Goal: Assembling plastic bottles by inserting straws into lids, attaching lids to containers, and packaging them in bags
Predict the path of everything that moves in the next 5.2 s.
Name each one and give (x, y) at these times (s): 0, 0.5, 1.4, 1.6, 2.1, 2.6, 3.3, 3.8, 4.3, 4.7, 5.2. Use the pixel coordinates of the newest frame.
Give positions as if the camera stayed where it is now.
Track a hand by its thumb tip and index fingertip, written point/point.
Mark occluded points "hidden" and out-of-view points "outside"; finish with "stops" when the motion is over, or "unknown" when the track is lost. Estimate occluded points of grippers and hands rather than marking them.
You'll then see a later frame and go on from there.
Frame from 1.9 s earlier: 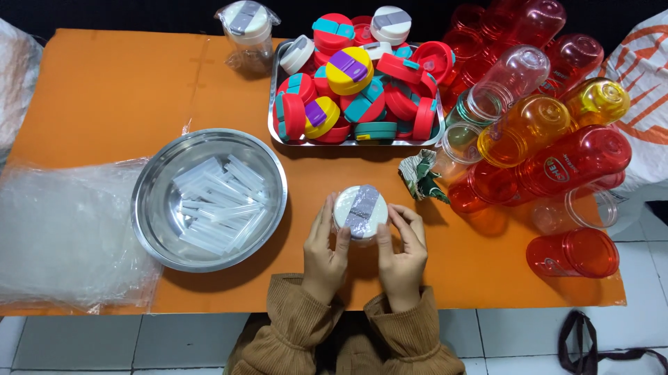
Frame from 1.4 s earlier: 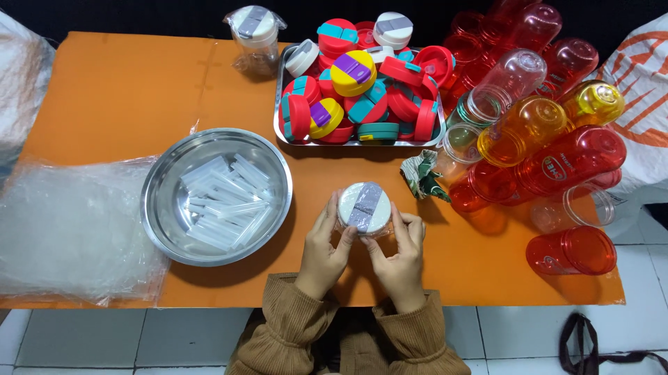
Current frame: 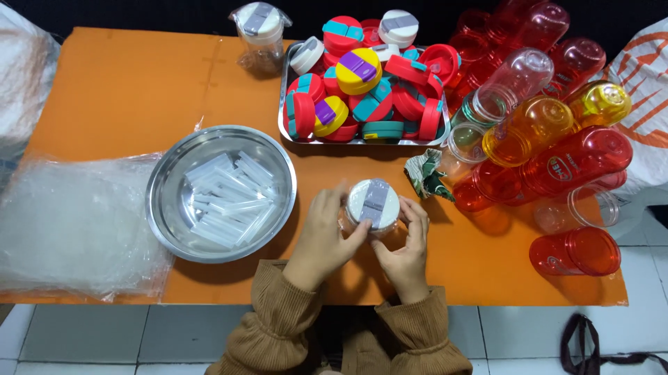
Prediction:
clear bottle with white lid in plastic bag: (373, 208) (378, 205) (323, 171) (304, 174) (262, 141) (231, 34) outside outside outside outside outside
left hand: (369, 224)/(350, 185) (383, 242)/(388, 185) (326, 224)/(296, 162) (313, 225)/(284, 169) (273, 195)/(227, 140) (247, 96)/(221, 75) (260, 13)/outside (247, 10)/outside (242, 9)/outside (244, 10)/outside (242, 13)/outside
right hand: (367, 234)/(401, 201) (379, 238)/(408, 203) (363, 223)/(324, 197) (350, 217)/(341, 193) (293, 181)/(288, 173) (260, 85)/(273, 71) (250, 6)/outside (271, 21)/outside (274, 28)/outside (268, 25)/outside (274, 26)/outside

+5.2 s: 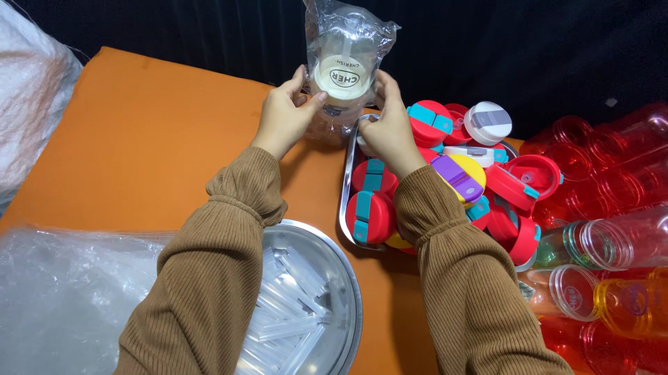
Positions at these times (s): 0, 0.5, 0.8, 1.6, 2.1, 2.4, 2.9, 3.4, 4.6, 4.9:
clear bottle with white lid in plastic bag: (347, 55) (381, 88) stops
red translucent bottle: outside outside outside outside outside outside outside (444, 324) (413, 286) (419, 288)
green and white patterned cloth: (528, 325) (528, 325) (528, 325) (528, 325) (528, 325) (528, 325) (528, 325) (517, 310) (458, 316) (450, 317)
left hand: (324, 96)/(303, 66) (317, 142)/(305, 120) (385, 263)/(382, 230) outside outside outside outside (484, 365)/(442, 301) (415, 281)/(437, 276) (425, 282)/(447, 296)
right hand: (360, 117)/(373, 69) (394, 188)/(395, 148) (458, 304)/(454, 268) outside outside outside outside (494, 363)/(510, 336) (478, 338)/(464, 325) (453, 349)/(453, 328)

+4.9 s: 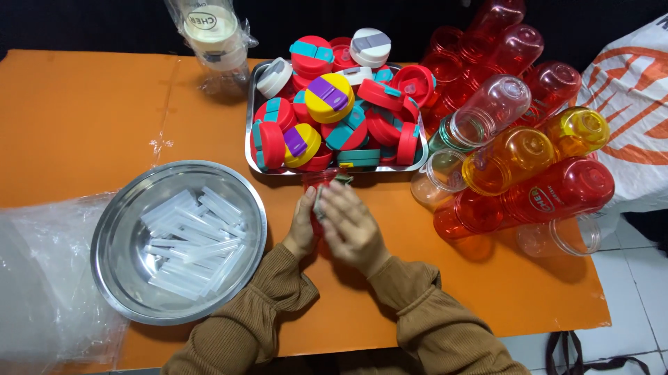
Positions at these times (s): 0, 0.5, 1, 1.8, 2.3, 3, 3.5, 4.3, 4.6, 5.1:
green and white patterned cloth: (326, 201) (322, 208) (318, 211) (342, 196) (333, 197) (318, 199) (323, 211) (317, 213) (324, 209) (337, 202)
left hand: (313, 183)/(337, 194) (305, 183)/(338, 187) (313, 187)/(335, 198) (303, 186)/(337, 185) (297, 186)/(331, 178) (299, 185)/(330, 173) (288, 179)/(318, 175) (291, 183)/(330, 184) (279, 181)/(330, 174) (296, 177)/(327, 170)
right hand: (324, 221)/(319, 203) (326, 230)/(314, 213) (313, 240)/(305, 229) (342, 215)/(339, 190) (333, 221)/(328, 195) (316, 218)/(311, 206) (328, 226)/(317, 205) (320, 241)/(306, 224) (328, 231)/(317, 210) (345, 213)/(333, 192)

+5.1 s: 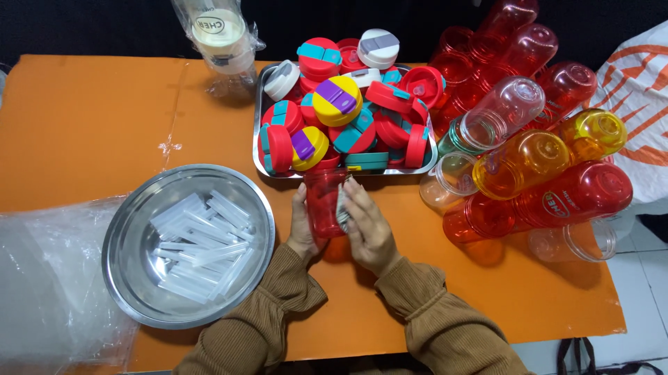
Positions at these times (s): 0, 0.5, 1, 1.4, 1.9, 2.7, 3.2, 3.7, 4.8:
green and white patterned cloth: (342, 208) (325, 208) (338, 209) (342, 201) (340, 207) (328, 212) (326, 211) (333, 203) (345, 204)
left hand: (302, 182)/(332, 175) (310, 181)/(343, 187) (302, 186)/(343, 183) (309, 186)/(335, 177) (291, 181)/(329, 177) (315, 193)/(349, 193) (311, 186)/(349, 197) (302, 190)/(339, 190) (319, 197)/(326, 180)
right hand: (350, 219)/(339, 198) (329, 235)/(318, 214) (345, 229)/(333, 206) (349, 216)/(338, 192) (346, 223)/(335, 200) (324, 242)/(316, 227) (327, 239)/(318, 224) (328, 221)/(326, 201) (337, 222)/(334, 194)

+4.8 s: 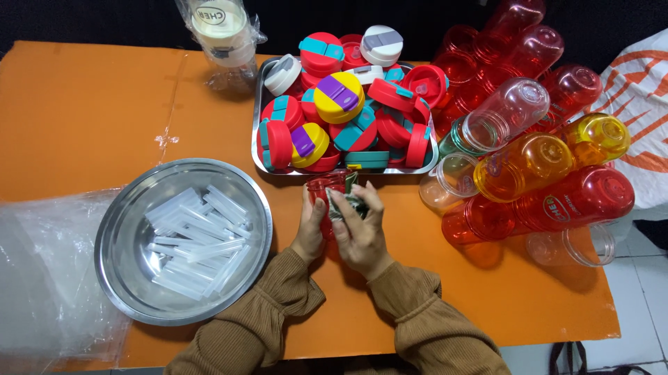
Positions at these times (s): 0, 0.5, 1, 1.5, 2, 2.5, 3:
green and white patterned cloth: (347, 203) (342, 205) (327, 201) (326, 213) (328, 210) (329, 205) (330, 200)
left hand: (320, 196)/(327, 179) (314, 191)/(330, 181) (304, 187)/(336, 184) (301, 189)/(340, 189) (298, 185)/(331, 178) (314, 190)/(337, 190) (316, 197)/(338, 186)
right hand: (338, 222)/(335, 193) (331, 230)/(333, 192) (325, 227)/(313, 207) (326, 233)/(313, 220) (334, 234)/(323, 220) (323, 228)/(314, 216) (329, 231)/(323, 211)

